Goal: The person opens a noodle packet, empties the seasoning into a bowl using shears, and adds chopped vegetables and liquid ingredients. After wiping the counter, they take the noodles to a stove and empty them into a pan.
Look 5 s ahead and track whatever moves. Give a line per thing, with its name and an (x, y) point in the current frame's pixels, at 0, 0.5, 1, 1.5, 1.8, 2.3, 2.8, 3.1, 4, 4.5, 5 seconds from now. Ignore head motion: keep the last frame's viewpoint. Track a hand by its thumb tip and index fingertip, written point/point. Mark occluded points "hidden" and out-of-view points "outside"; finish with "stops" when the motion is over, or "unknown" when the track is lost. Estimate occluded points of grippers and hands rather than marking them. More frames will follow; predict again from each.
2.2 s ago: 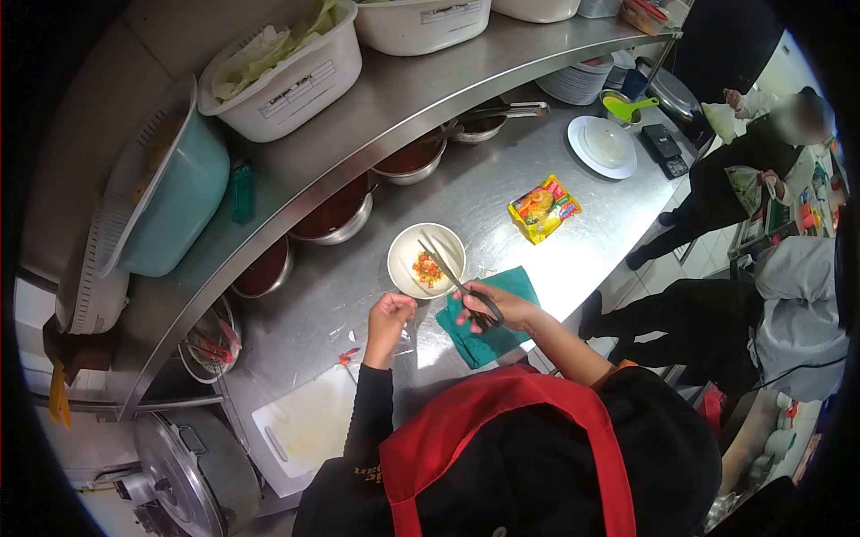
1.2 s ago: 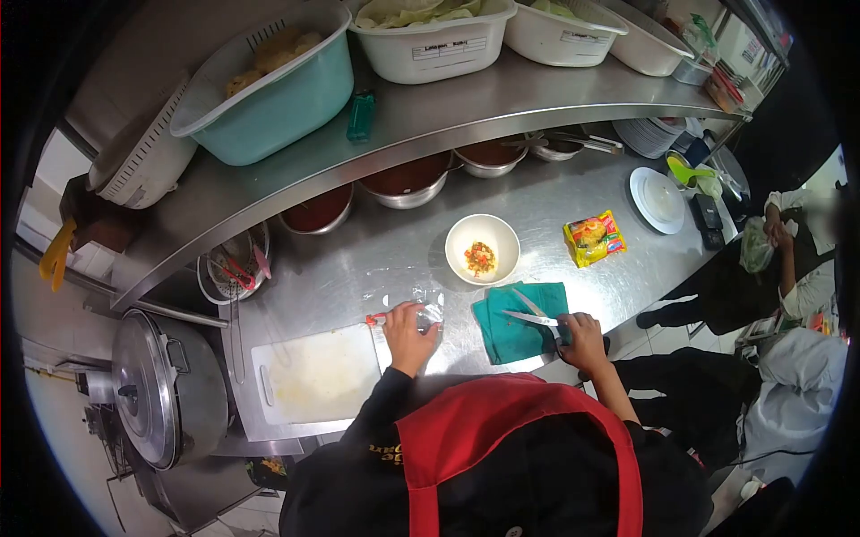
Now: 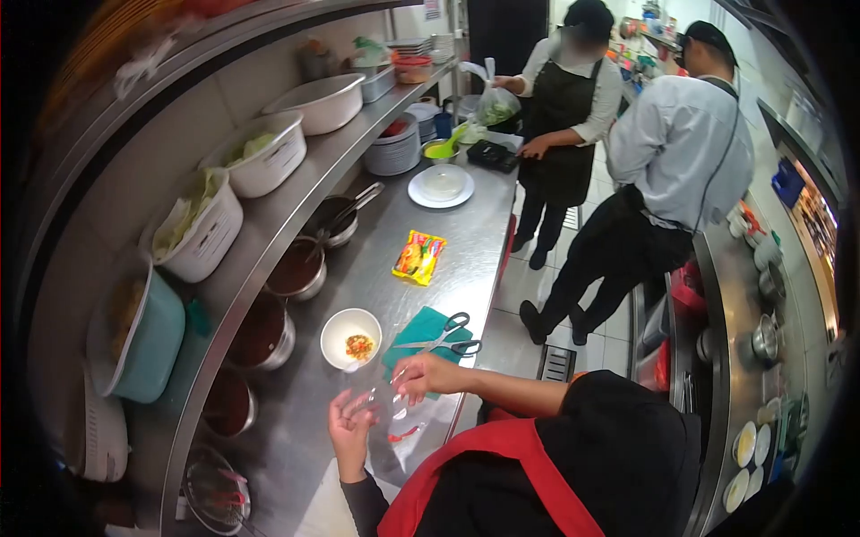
clear plastic bag: (390, 416) (477, 377) (615, 315) (639, 305) (623, 301) (613, 324) hidden hidden hidden hidden hidden
left hand: (362, 408)/(356, 398) (409, 361)/(418, 360) (553, 332)/(550, 313) (576, 326)/(575, 321) (579, 321)/(573, 323) (562, 336)/(561, 330) (563, 392)/(565, 383) (573, 376)/(578, 370) (422, 368)/(415, 365) (415, 365)/(411, 366) (405, 375)/(405, 376)
right hand: (403, 393)/(394, 385) (491, 334)/(481, 340) (575, 343)/(557, 324) (601, 321)/(597, 314) (593, 318)/(589, 304) (590, 340)/(578, 330) (585, 396)/(584, 395) (595, 400)/(586, 402) (414, 318)/(409, 312) (406, 321)/(404, 315) (401, 327)/(392, 321)

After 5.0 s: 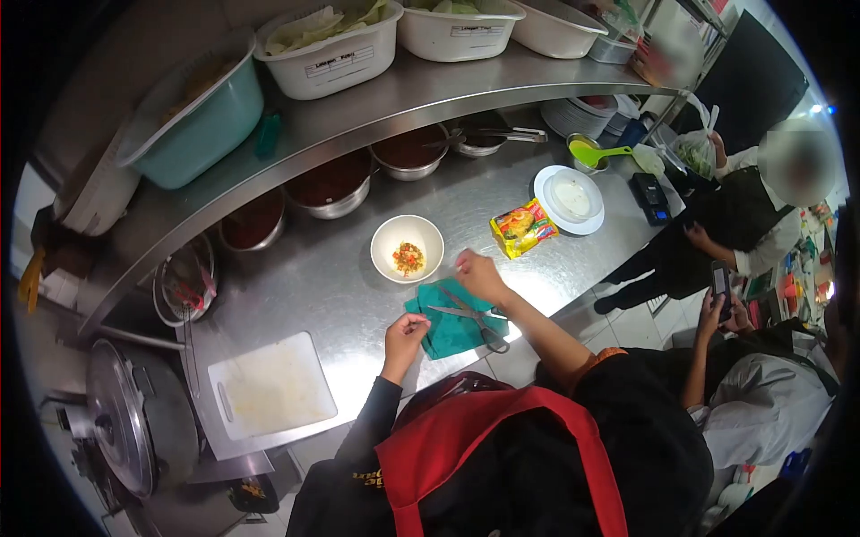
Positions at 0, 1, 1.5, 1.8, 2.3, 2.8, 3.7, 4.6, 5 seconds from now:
black-handled kitchen scissors: (474, 314) (510, 312) (535, 278) stops
teal cleaning cloth: (456, 317) (456, 317) (462, 315) (466, 274) (450, 286) (474, 308) (334, 302) stops
left hand: (426, 324)/(425, 324) (407, 367)/(403, 369) (385, 374)/(382, 375) (363, 398)/(362, 399) (372, 409)/(371, 411) (373, 438)/(374, 439) outside (221, 502)/(223, 499) (237, 520)/(238, 518)
right hand: (460, 278)/(456, 266) (522, 336)/(518, 306) (456, 341)/(446, 316) (448, 292)/(438, 273) (428, 301)/(421, 283) (444, 334)/(441, 304) (251, 444)/(243, 441) outside outside

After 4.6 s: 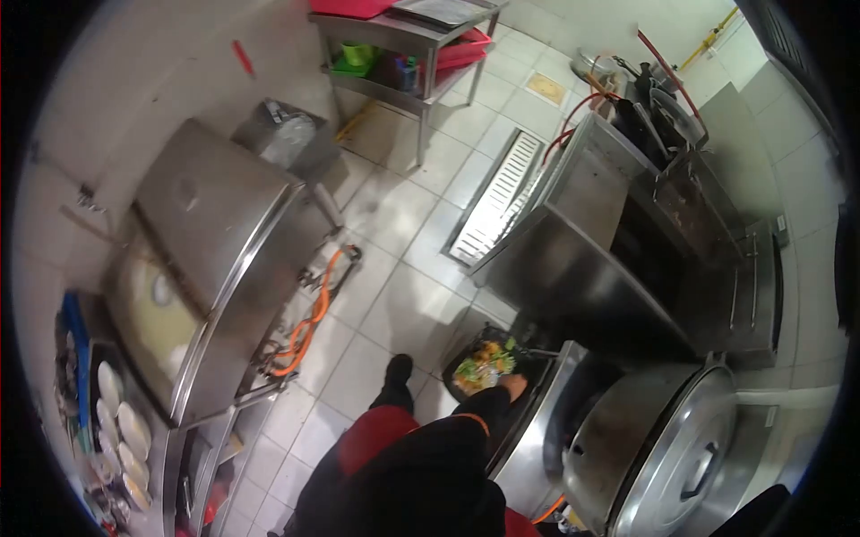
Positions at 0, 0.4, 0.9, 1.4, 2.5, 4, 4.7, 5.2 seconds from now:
white bowl with chopped chili: outside outside outside outside outside outside stops
left hand: (518, 387)/(517, 387) (484, 360)/(484, 357) (337, 353)/(333, 360) outside outside outside stops
right hand: (488, 482)/(485, 480) (480, 443)/(478, 444) (443, 404)/(441, 402) (289, 520)/(285, 520) outside (127, 510)/(125, 509) (117, 510)/(117, 508) (110, 507)/(114, 506)

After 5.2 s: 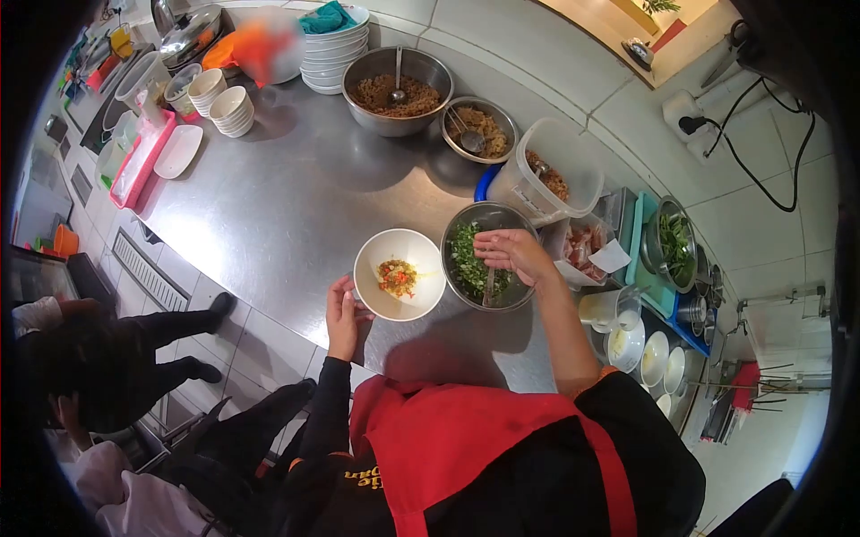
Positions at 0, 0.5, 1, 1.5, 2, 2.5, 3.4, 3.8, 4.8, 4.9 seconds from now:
white bowl with chopped chili: (399, 274) (396, 278) (135, 328) (37, 273) (31, 268) hidden hidden hidden hidden hidden
left hand: (348, 292)/(348, 277) (378, 295)/(363, 273) (176, 335)/(164, 321) (70, 300)/(70, 294) (53, 304)/(62, 297) (38, 277)/(44, 271) unknown
right hand: (492, 236)/(478, 237) (481, 251)/(475, 240) (422, 221)/(416, 215) (123, 268)/(122, 267) (63, 220)/(63, 222) (39, 230)/(39, 230) unknown

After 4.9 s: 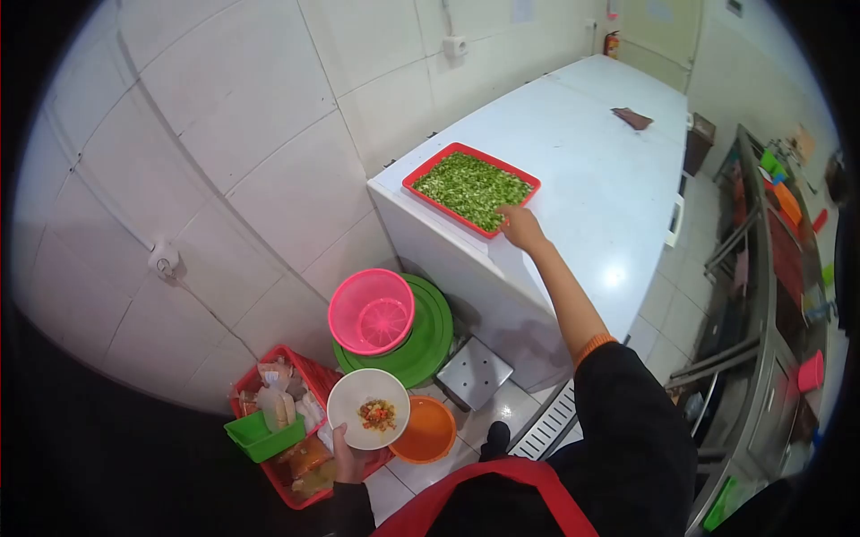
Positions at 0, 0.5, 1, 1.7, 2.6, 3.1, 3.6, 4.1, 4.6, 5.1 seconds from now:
white bowl with chopped chili: (368, 408) (434, 327) (477, 268) (409, 369) outside outside hidden hidden hidden hidden
pinch of chopped green onions: hidden (492, 199) (484, 231) hidden hidden hidden hidden hidden hidden hidden
left hand: (343, 423)/(353, 408) (409, 339)/(412, 331) (454, 280)/(449, 274) (385, 392)/(377, 375) outside outside outside outside outside unknown
right hand: (500, 232)/(498, 215) (495, 203)/(491, 198) (493, 226)/(481, 222) (416, 315)/(407, 303) outside outside unknown

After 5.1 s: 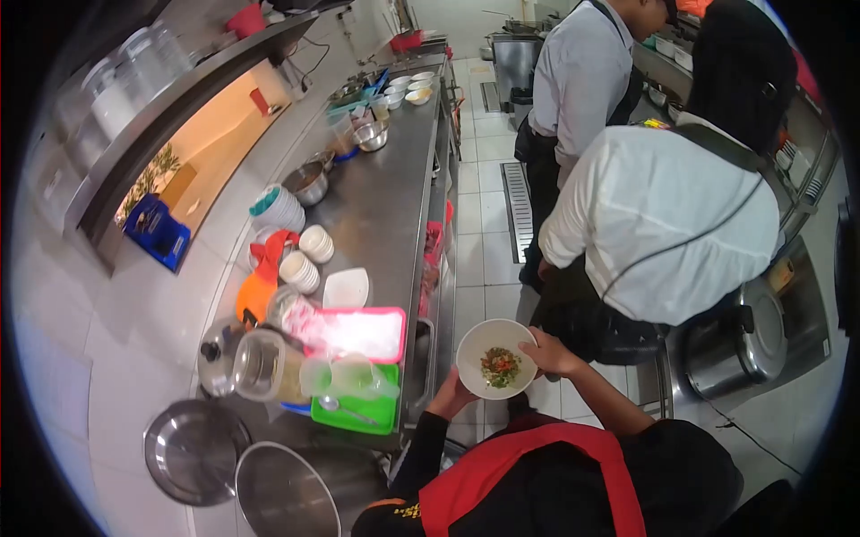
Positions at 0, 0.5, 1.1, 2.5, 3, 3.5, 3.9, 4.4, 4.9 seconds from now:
white bowl with chopped chili: (497, 358) (422, 227) (411, 148) (407, 87) (400, 80) (395, 72) (396, 70) (393, 73) (386, 68)
left hand: (455, 364)/(477, 361) (405, 239)/(414, 234) (409, 158)/(415, 161) (400, 89)/(403, 93) (396, 78)/(395, 85) (396, 68)/(394, 76) (397, 67)/(395, 75) (394, 71)/(391, 79) (388, 67)/(386, 75)
right hand: (519, 344)/(519, 335) (501, 253)/(506, 243) (481, 188)/(483, 189) (424, 71)/(423, 71) (375, 72)/(374, 73) (377, 76)/(374, 76) (373, 72)/(372, 73) (376, 77)/(375, 78) (379, 63)/(378, 65)

